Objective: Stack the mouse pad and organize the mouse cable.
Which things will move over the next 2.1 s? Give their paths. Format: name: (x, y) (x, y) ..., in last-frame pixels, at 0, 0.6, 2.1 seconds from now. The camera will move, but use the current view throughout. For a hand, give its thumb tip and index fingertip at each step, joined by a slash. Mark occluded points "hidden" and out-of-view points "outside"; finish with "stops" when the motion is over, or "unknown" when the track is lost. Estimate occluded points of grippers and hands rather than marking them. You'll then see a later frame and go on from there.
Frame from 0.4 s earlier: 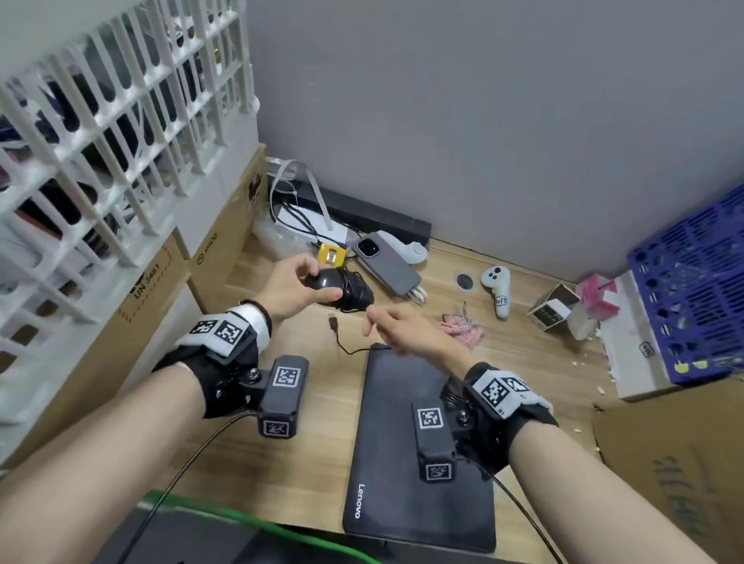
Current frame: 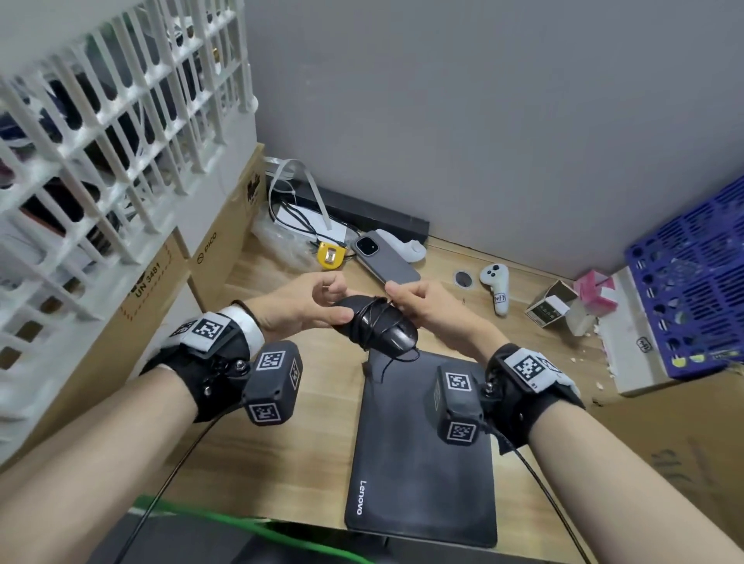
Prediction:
black wired mouse with wrapped cable: (375, 324) (366, 310) (401, 382)
left hand: (357, 315)/(329, 291) (364, 312)/(346, 288) (405, 392)/(384, 367)
right hand: (380, 282)/(392, 314) (394, 291)/(397, 329) (406, 377)/(407, 378)

